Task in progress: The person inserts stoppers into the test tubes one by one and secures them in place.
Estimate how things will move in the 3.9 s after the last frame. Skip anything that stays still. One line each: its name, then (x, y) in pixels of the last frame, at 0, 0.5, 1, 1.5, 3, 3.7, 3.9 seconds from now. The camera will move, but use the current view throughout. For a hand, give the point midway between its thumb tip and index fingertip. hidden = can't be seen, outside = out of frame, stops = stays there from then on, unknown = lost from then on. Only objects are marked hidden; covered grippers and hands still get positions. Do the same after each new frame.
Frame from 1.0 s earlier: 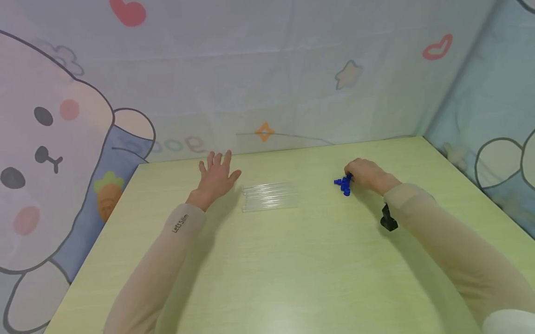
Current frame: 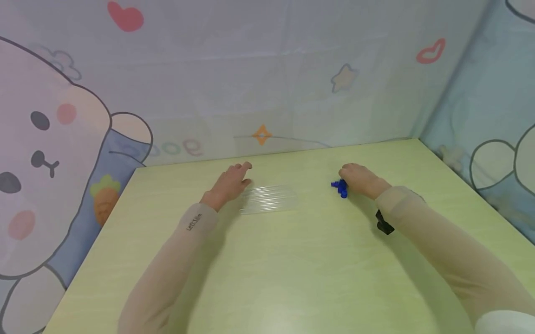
clear test tube: (266, 187) (266, 187) (266, 186) (267, 181) (266, 172) stops
blue stopper: hidden hidden hidden hidden (349, 171) (334, 159) (327, 158)
left hand: (251, 174) (259, 184) (261, 184) (262, 181) (262, 169) stops
right hand: (340, 180) (340, 180) (340, 180) (339, 179) (342, 173) (328, 161) (323, 160)

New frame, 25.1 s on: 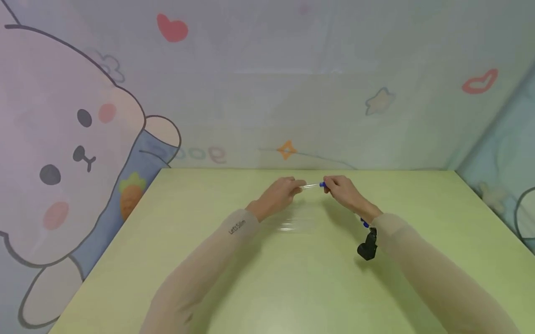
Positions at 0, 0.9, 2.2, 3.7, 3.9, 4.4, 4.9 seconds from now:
clear test tube: (301, 187) (300, 183) (300, 180) (249, 178) (240, 178) (218, 180) (205, 186)
blue stopper: (323, 185) (320, 178) (318, 175) (264, 167) (254, 166) (230, 168) (215, 173)
left hand: (300, 187) (299, 183) (300, 179) (253, 177) (245, 177) (225, 178) (212, 181)
right hand: (319, 184) (318, 179) (316, 175) (346, 176) (349, 174) (353, 179) (351, 196)

